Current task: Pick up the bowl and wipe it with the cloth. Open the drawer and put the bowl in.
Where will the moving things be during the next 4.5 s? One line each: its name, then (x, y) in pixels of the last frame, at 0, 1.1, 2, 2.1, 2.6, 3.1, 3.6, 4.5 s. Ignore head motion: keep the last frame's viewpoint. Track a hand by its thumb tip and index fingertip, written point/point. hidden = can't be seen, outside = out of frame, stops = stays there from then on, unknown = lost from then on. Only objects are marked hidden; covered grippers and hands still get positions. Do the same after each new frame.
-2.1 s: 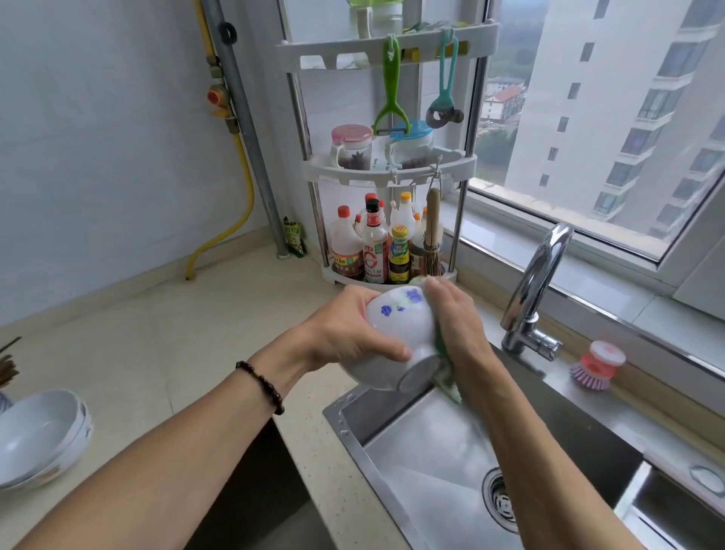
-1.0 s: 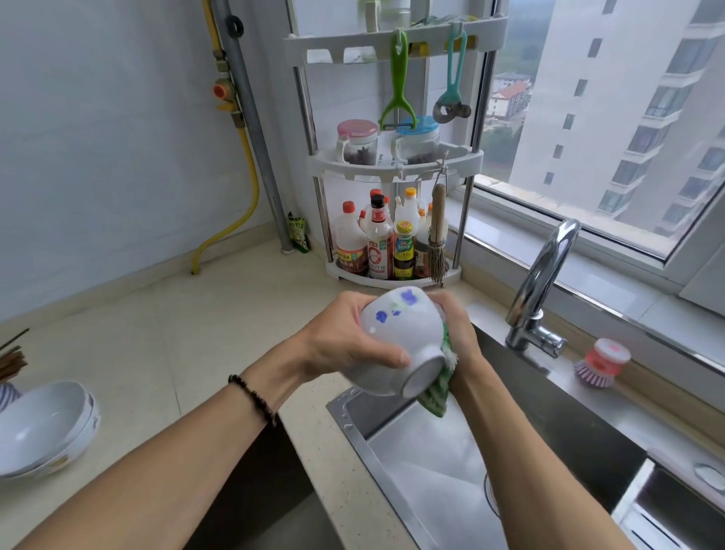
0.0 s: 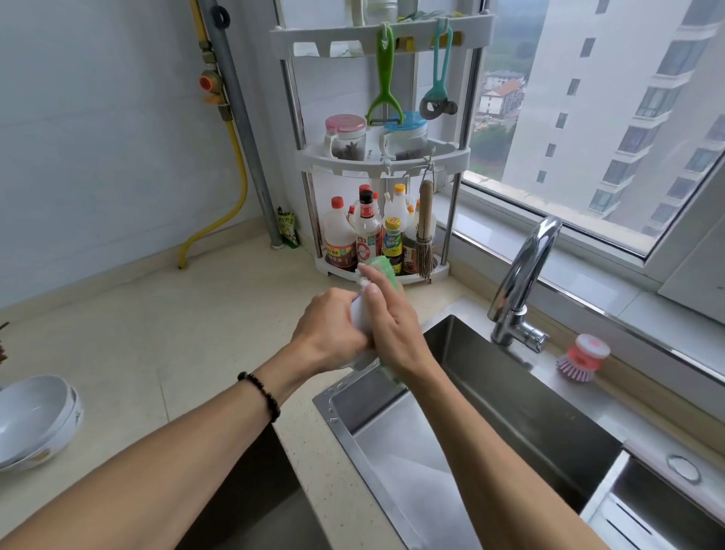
white bowl with blue flowers: (361, 323) (248, 324) outside outside outside outside outside hidden
green and white striped cloth: (379, 284) (287, 350) outside outside outside outside outside (16, 511)
left hand: (382, 342)/(374, 328) (280, 312)/(260, 309) outside outside outside outside outside outside
right hand: (371, 282)/(355, 265) (290, 290)/(273, 299) outside outside outside outside outside outside/(15, 454)

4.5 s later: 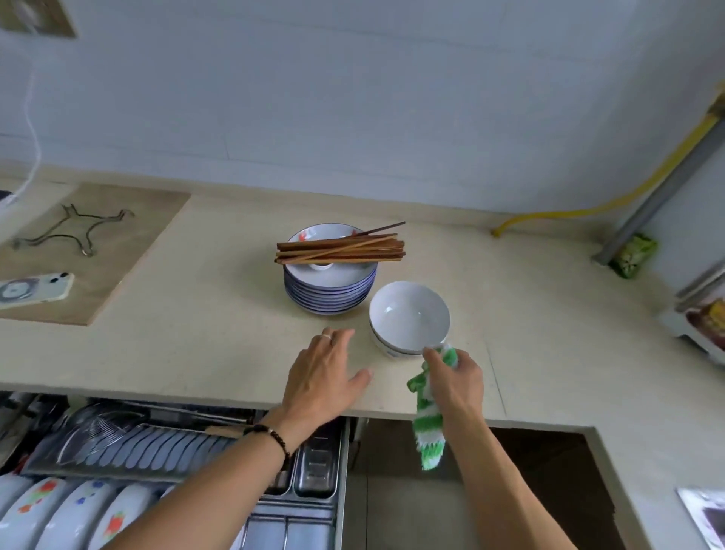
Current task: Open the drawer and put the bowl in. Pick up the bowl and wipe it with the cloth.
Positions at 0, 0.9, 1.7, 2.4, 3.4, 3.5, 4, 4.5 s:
white bowl with cartoon prints: (409, 316) (414, 314) (594, 311) outside outside outside outside outside
green and white striped cloth: (429, 408) (464, 357) (656, 396) outside outside outside outside outside
left hand: (373, 364)/(351, 322) (421, 353)/(399, 281) (566, 265)/(579, 287) outside outside outside outside outside
right hand: (426, 347)/(432, 355) (448, 322)/(437, 305) (638, 348)/(639, 342) outside outside outside outside outside

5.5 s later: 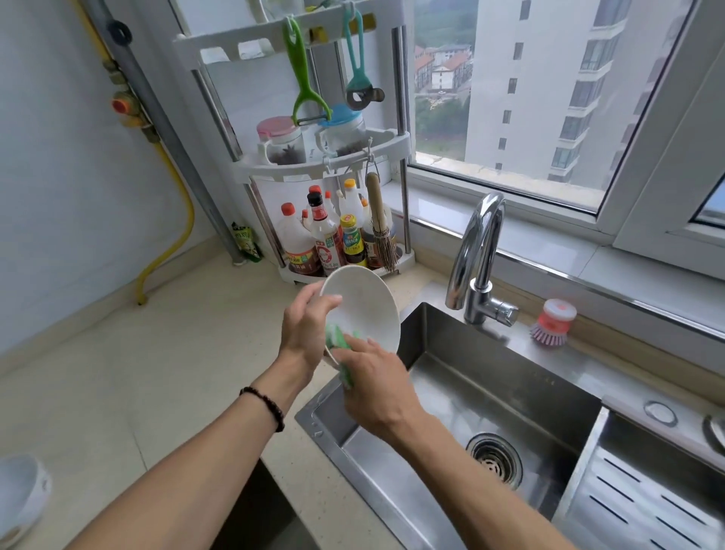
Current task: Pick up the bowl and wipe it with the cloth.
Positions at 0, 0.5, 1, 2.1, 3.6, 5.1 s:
white bowl with cartoon prints: (360, 316) (355, 347) (360, 337) (362, 329) (357, 336) (356, 341)
green and white striped cloth: (339, 348) (346, 369) (341, 360) (354, 349) (360, 339) (354, 353)
left hand: (340, 297)/(344, 288) (343, 319)/(353, 312) (345, 316)/(354, 310) (347, 302)/(352, 295) (346, 290)/(349, 303) (351, 290)/(351, 311)
right hand: (349, 379)/(332, 364) (354, 419)/(329, 343) (360, 400)/(318, 350) (376, 375)/(337, 333) (396, 390)/(366, 351) (382, 376)/(343, 328)

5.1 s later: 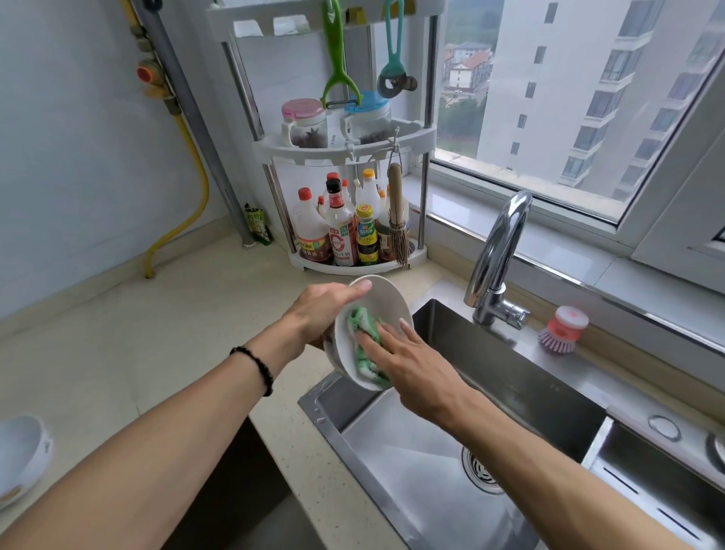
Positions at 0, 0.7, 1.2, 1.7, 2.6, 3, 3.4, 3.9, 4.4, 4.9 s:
white bowl with cartoon prints: (370, 331) (367, 321) (362, 342) (349, 349) (397, 329) (381, 357) (384, 345) (387, 336) (381, 331) (395, 335)
green and white striped cloth: (367, 344) (358, 334) (355, 323) (337, 362) (389, 357) (433, 340) (412, 334) (411, 330) (398, 356) (398, 394)
left hand: (371, 280)/(367, 301) (355, 278)/(359, 277) (350, 292)/(356, 316) (353, 294)/(350, 315) (365, 379)/(363, 349) (377, 387)/(366, 377) (406, 355)/(398, 355) (407, 347)/(397, 345) (399, 339)/(391, 341) (405, 350)/(399, 344)
right hand: (393, 368)/(358, 318) (360, 398)/(351, 347) (375, 402)/(353, 322) (358, 432)/(344, 368) (418, 394)/(408, 387) (435, 358)/(425, 354) (422, 317)/(410, 299) (402, 299)/(400, 275) (400, 295)/(385, 290) (424, 302)/(388, 313)

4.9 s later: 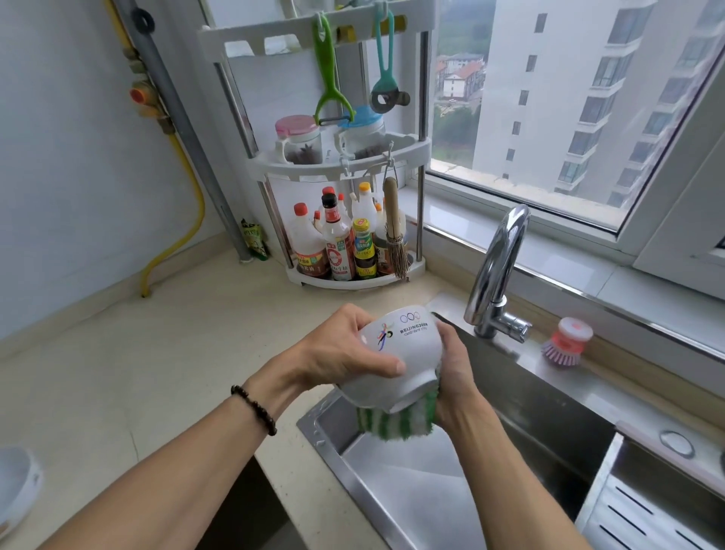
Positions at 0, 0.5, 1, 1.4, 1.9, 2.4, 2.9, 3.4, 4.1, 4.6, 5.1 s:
white bowl with cartoon prints: (393, 357) (368, 360) (387, 349) (387, 353) (379, 359) (388, 355) (398, 354) (366, 366) (373, 353) (372, 378) (357, 345)
green and white striped cloth: (399, 416) (393, 324) (395, 392) (397, 405) (405, 374) (393, 402) (414, 409) (389, 352) (388, 373) (425, 410) (378, 364)
left hand: (404, 374)/(398, 366) (392, 361)/(388, 353) (397, 374)/(393, 350) (397, 376)/(398, 344) (402, 380)/(389, 370) (400, 377)/(389, 367) (415, 383)/(406, 350) (390, 376)/(381, 366) (388, 375)/(378, 362) (400, 395)/(395, 371) (381, 361)/(370, 354)
right hand: (423, 319)/(387, 331) (386, 320)/(381, 303) (403, 304)/(383, 323) (412, 306)/(382, 324) (385, 314)/(373, 320) (402, 310)/(376, 332) (431, 312)/(397, 331) (381, 319)/(375, 311) (385, 306)/(375, 309) (405, 317)/(399, 341) (373, 307)/(361, 299)

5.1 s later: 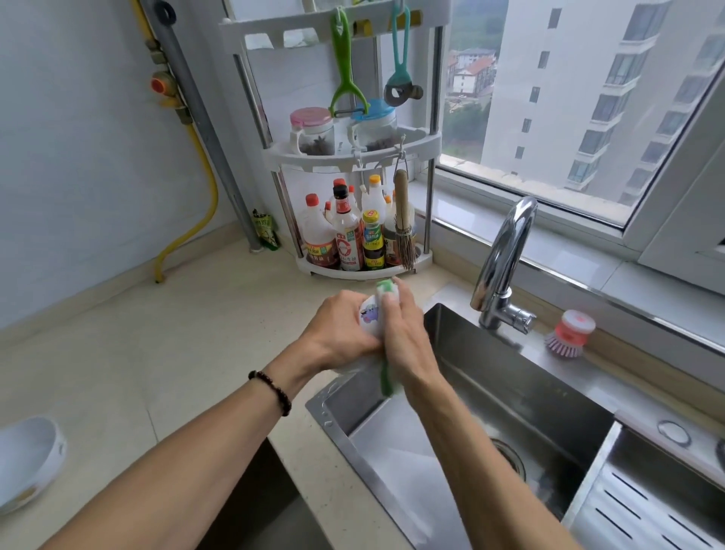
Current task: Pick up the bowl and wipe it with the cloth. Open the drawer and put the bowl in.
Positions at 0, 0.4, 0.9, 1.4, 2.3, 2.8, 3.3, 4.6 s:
white bowl with cartoon prints: (368, 327) (352, 324) (195, 333) outside outside outside outside outside
green and white striped cloth: (387, 346) (380, 350) (266, 340) outside outside outside outside outside
left hand: (390, 342)/(380, 336) (375, 347)/(371, 336) (243, 306)/(235, 301) outside outside outside outside outside
right hand: (384, 291)/(372, 284) (368, 276)/(358, 270) (242, 297)/(266, 282) outside outside outside outside outside

